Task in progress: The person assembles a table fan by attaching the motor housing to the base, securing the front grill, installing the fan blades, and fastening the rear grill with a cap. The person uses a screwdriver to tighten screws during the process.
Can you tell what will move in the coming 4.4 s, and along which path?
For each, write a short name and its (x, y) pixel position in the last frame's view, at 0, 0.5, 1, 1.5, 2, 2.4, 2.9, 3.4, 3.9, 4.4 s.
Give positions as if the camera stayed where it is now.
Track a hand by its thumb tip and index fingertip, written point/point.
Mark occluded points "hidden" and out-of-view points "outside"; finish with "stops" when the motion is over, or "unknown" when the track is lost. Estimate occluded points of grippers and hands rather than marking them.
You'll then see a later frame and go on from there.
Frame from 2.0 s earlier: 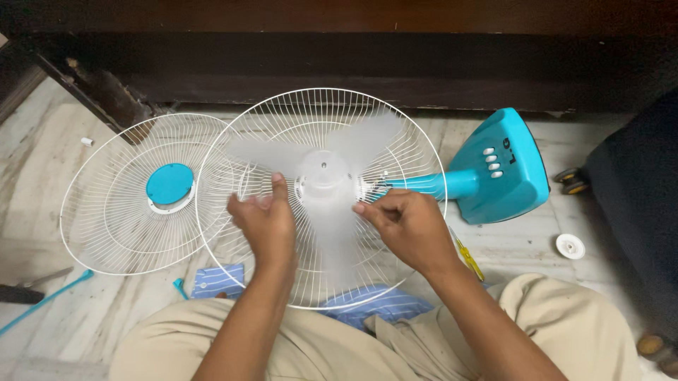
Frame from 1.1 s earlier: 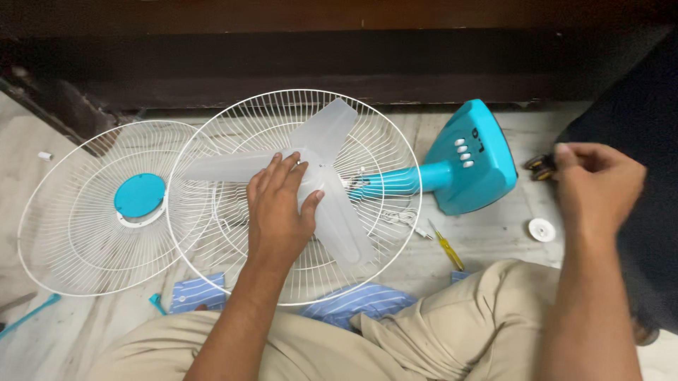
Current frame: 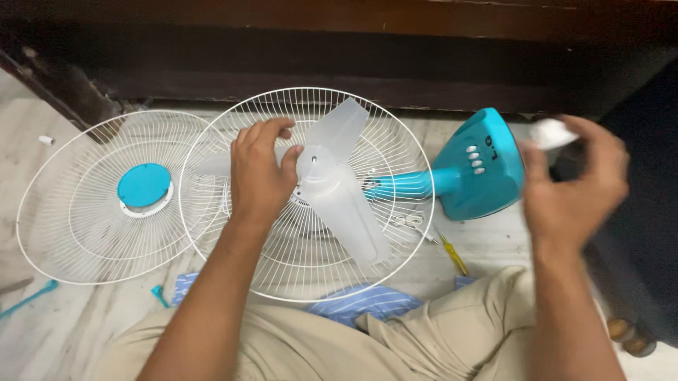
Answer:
translucent three-blade fan rotor: (319, 175) (295, 172) stops
white round blade cap: (551, 134) (342, 128) (312, 144) (299, 160) (299, 165) (299, 166) (297, 170) (300, 171) (292, 154) (296, 150)
left hand: (299, 150)/(292, 124) (305, 145)/(304, 126) (299, 148)/(299, 122) (283, 165)/(287, 147) (280, 166)/(287, 160) (278, 163)/(289, 151) (289, 168)/(297, 156) (302, 181)/(302, 157) (283, 152)/(286, 143) (289, 146)/(288, 141)
right hand: (529, 148)/(563, 131) (356, 105)/(335, 128) (317, 159)/(317, 130) (305, 179)/(300, 146) (309, 179)/(296, 153) (308, 180)/(294, 156) (319, 170)/(304, 136) (311, 176)/(305, 143) (315, 168)/(311, 148) (313, 170)/(307, 136)

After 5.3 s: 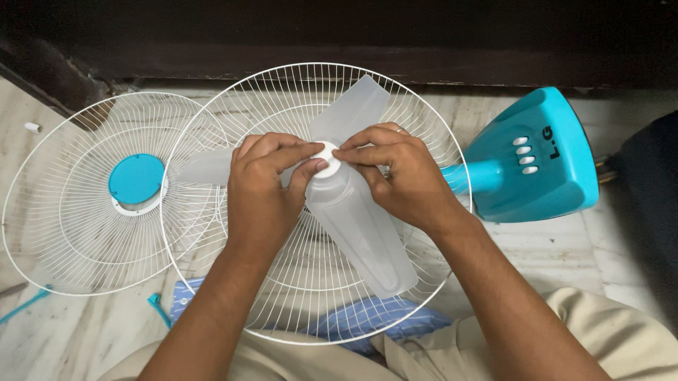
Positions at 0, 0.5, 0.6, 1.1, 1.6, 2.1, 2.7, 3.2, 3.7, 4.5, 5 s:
left hand: (323, 164)/(320, 150) (330, 166)/(319, 150) (335, 168)/(316, 144) (321, 157)/(303, 132) (319, 162)/(305, 137) (318, 159)/(305, 138) (322, 160)/(312, 149) (325, 168)/(313, 144) (326, 171)/(311, 148) (321, 155)/(299, 146) (305, 139)/(293, 133)
right hand: (356, 166)/(337, 158) (344, 167)/(337, 146) (346, 163)/(338, 137) (344, 163)/(335, 141) (333, 172)/(324, 153) (336, 169)/(321, 153) (336, 171)/(321, 153) (340, 169)/(334, 143) (342, 173)/(339, 145) stops

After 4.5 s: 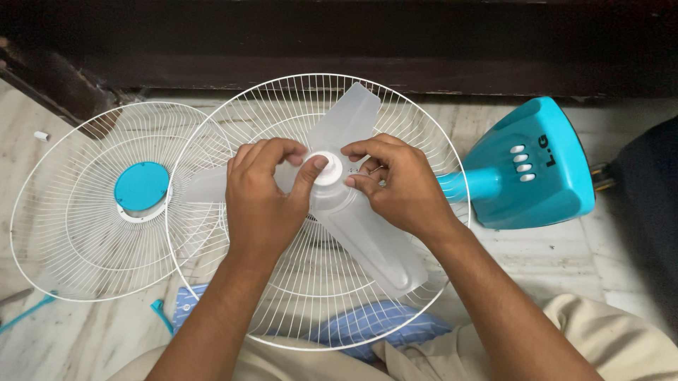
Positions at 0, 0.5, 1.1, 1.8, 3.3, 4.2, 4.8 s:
translucent three-blade fan rotor: (331, 189) (328, 188) (328, 189) (331, 189) (335, 188) (336, 188) (340, 180)
left hand: (325, 163)/(304, 155) (310, 148)/(298, 142) (304, 143)/(300, 149) (310, 156)/(304, 130) (336, 174)/(323, 155) (341, 176)/(323, 155) (343, 167)/(316, 144)
right hand: (345, 184)/(342, 156) (345, 185)/(342, 156) (346, 185)/(343, 155) (347, 185)/(344, 155) (349, 184)/(360, 175) (356, 173)/(361, 157) (361, 198)/(367, 181)

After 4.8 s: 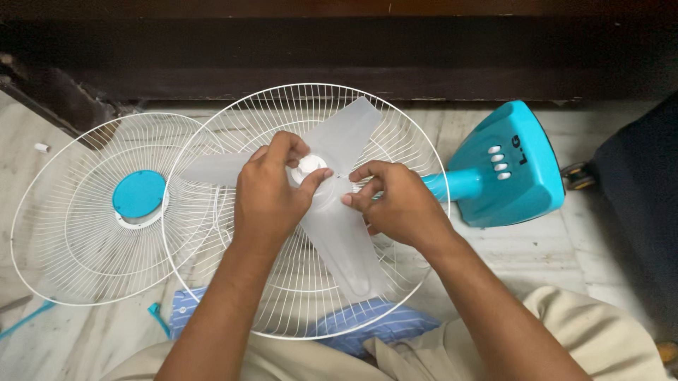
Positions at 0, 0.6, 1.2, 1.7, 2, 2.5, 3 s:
translucent three-blade fan rotor: (326, 185) (326, 185) (320, 190) (320, 190) (320, 190) (332, 185) (359, 141)
white round blade cap: (309, 168) (311, 169) (314, 173) (314, 173) (314, 173) (326, 167) (354, 119)
turquoise fan body with rear grill: (436, 186) (436, 186) (436, 186) (436, 186) (436, 186) (442, 190) (458, 182)
left hand: (327, 173)/(301, 152) (332, 170)/(297, 168) (290, 155)/(254, 145) (186, 160)/(159, 171) (200, 179)/(189, 203) (178, 173)/(203, 191) (98, 60)/(120, 99)
right hand: (345, 202)/(351, 186) (352, 193)/(356, 197) (471, 188)/(469, 178) (541, 155)/(552, 145) (527, 158)/(541, 146) (517, 163)/(551, 152) (540, 155)/(554, 154)

